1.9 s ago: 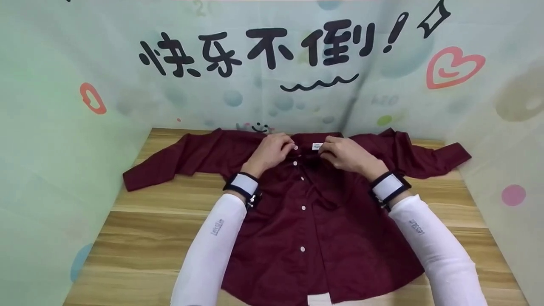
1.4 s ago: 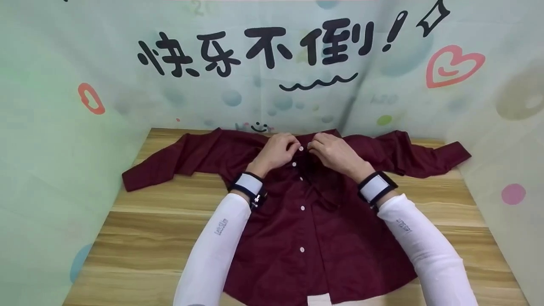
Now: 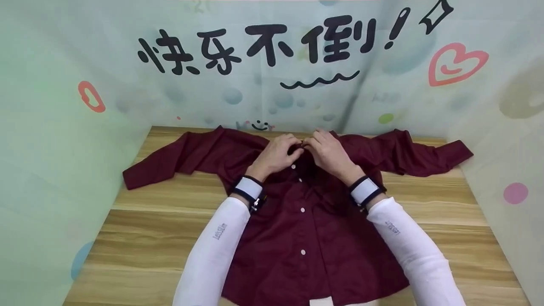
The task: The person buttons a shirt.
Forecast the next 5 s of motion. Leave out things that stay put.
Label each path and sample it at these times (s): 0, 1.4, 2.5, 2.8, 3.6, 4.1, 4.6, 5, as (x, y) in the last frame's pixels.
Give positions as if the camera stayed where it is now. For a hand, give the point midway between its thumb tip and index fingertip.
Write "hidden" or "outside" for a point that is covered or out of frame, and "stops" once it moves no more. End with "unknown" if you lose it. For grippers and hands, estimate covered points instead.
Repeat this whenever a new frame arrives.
left hand: (302, 142) (304, 144) (286, 160) (291, 160) (288, 162) (288, 188) (271, 203) (281, 179)
right hand: (304, 138) (306, 140) (320, 155) (316, 149) (310, 139) (306, 148) stops

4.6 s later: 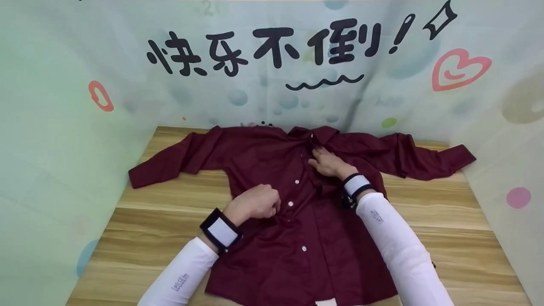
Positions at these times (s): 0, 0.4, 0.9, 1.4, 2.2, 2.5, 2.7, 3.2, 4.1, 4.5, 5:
left hand: (274, 204) (285, 180) (281, 168) (281, 168) (281, 169) (281, 168) (282, 167) (294, 160) (287, 163) (286, 156) (293, 156)
right hand: (309, 148) (308, 149) (311, 170) (338, 171) (321, 167) (314, 152) (312, 156) (313, 155) (312, 156) (313, 150) (301, 146)

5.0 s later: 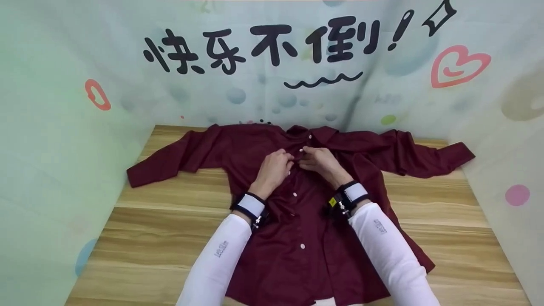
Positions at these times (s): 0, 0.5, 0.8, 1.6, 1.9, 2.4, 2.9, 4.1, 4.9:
right hand: (299, 145) (301, 144) (303, 143) (300, 146) (299, 146) (304, 146) (323, 173) (315, 162) (310, 152)

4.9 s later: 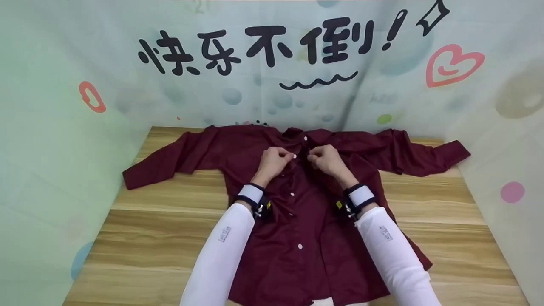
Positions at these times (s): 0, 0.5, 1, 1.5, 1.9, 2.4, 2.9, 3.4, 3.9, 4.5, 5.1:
right hand: (307, 152) (300, 150) (300, 147) (300, 147) (300, 147) (300, 147) (304, 147) (301, 147) (300, 146) stops

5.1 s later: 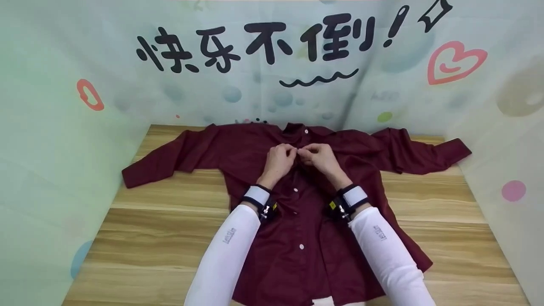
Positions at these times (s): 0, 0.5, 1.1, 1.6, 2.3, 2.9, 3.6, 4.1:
maroon button-up shirt: (305, 202) (305, 202) (304, 203) (304, 202) (298, 189) stops
left hand: (295, 144) (294, 145) (274, 159) (267, 174) (262, 155) (283, 189) (271, 206) (290, 203)
right hand: (297, 145) (297, 146) (325, 160) (318, 176) unknown

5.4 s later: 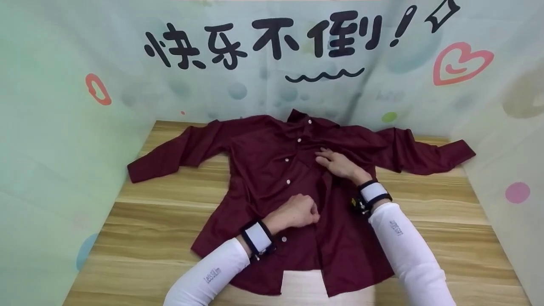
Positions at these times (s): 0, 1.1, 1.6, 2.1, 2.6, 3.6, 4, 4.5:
left hand: (314, 211) (280, 181) (287, 182) (283, 176) (286, 171) (287, 165) (289, 155) (290, 155)

